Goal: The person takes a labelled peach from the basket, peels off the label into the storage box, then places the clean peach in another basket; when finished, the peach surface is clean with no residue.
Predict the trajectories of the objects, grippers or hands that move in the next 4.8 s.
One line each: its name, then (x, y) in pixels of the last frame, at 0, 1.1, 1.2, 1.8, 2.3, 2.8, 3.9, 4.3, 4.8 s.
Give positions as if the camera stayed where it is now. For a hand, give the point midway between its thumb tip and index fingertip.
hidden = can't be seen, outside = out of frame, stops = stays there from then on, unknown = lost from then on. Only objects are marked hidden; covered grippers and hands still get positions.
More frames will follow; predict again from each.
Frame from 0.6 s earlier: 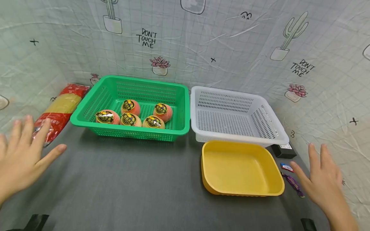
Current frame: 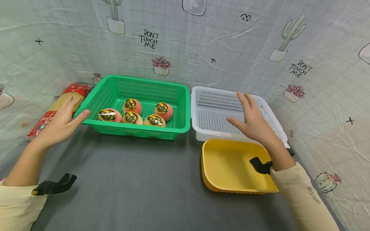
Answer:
yellow peach with red blush: (155, 123) (154, 123) (154, 122) (161, 108) (173, 150) (174, 180) stops
black and gold fruit label: (155, 120) (155, 120) (155, 120) (162, 103) (175, 148) (175, 178) stops
left hand: (82, 104) (87, 111) (88, 111) (88, 110) (88, 109) (87, 110) (119, 129) (164, 171) (172, 177)
right hand: (231, 106) (151, 120) (152, 120) (155, 105) (168, 150) (168, 181) (187, 176) (186, 183) (184, 182)

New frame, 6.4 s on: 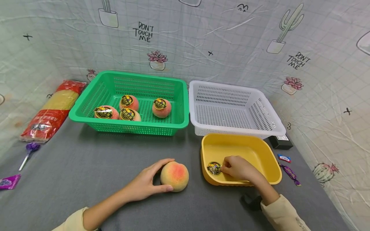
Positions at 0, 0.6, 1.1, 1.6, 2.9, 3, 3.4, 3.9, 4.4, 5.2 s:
yellow peach with red blush: (175, 176) (175, 177) (175, 176) (174, 177) (212, 112) (209, 115) (202, 118) (203, 121) stops
left hand: (172, 174) (172, 174) (164, 144) (163, 126) (163, 127) (163, 127) (163, 127) (163, 127) (136, 108) (79, 108)
right hand: (222, 171) (207, 154) (175, 170) (170, 179) (212, 112) (208, 114) (203, 118) (202, 114) (175, 98) (136, 114)

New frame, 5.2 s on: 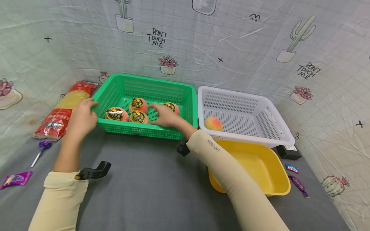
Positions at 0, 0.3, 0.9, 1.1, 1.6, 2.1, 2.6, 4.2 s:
speckled red peach: (139, 119) (139, 118) (146, 117) (160, 113) (180, 141) (181, 179) (180, 183) hidden
black and gold fruit label: (137, 117) (137, 117) (146, 114) (162, 107) (183, 134) (182, 174) (182, 179) (242, 177)
left hand: (93, 107) (92, 108) (92, 108) (94, 106) (115, 102) (169, 171) (177, 178) unknown
right hand: (146, 115) (137, 116) (144, 114) (157, 109) (178, 136) (176, 176) (177, 180) (248, 180)

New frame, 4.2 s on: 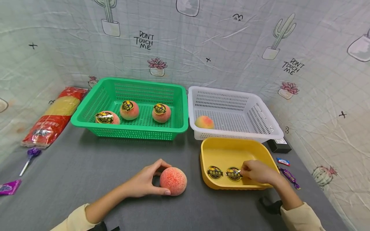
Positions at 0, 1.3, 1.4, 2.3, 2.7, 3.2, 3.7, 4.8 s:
speckled red peach: hidden (173, 181) (173, 181) (178, 182) (215, 128) (226, 121) (223, 126) (222, 128)
right hand: (241, 176) (173, 182) (172, 183) (177, 180) (215, 128) (225, 119) (221, 126) (205, 100)

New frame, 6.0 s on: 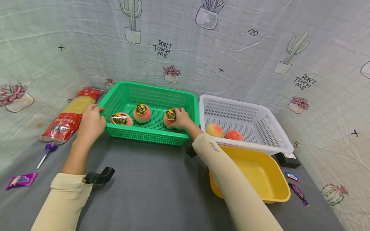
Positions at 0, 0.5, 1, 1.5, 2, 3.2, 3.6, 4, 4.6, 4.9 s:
cream and pink peach: (172, 119) (169, 121) (167, 118) (168, 121) (177, 116) hidden hidden hidden (177, 129) (179, 130)
black and gold fruit label: (171, 115) (168, 117) (168, 114) (176, 117) (157, 129) hidden hidden hidden (168, 126) (171, 123)
right hand: (168, 117) (165, 120) (164, 117) (172, 121) (166, 120) (152, 128) (153, 129) (154, 129) (167, 122) (165, 125)

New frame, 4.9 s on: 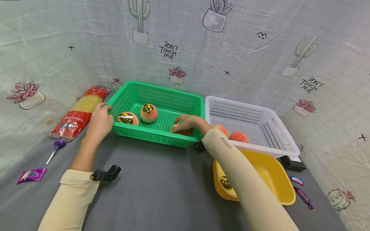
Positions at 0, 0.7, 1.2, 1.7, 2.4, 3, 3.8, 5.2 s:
cream and pink peach: (184, 132) (187, 124) (188, 179) (189, 189) (194, 191) stops
black and gold fruit label: (177, 125) (187, 116) (186, 178) (186, 187) (198, 190) (201, 193) (257, 171) (261, 180)
left hand: (108, 111) (108, 112) (109, 111) (129, 106) (189, 186) stops
right hand: (171, 126) (184, 112) (182, 169) (182, 179) (191, 176) (197, 188) (261, 173) (206, 186)

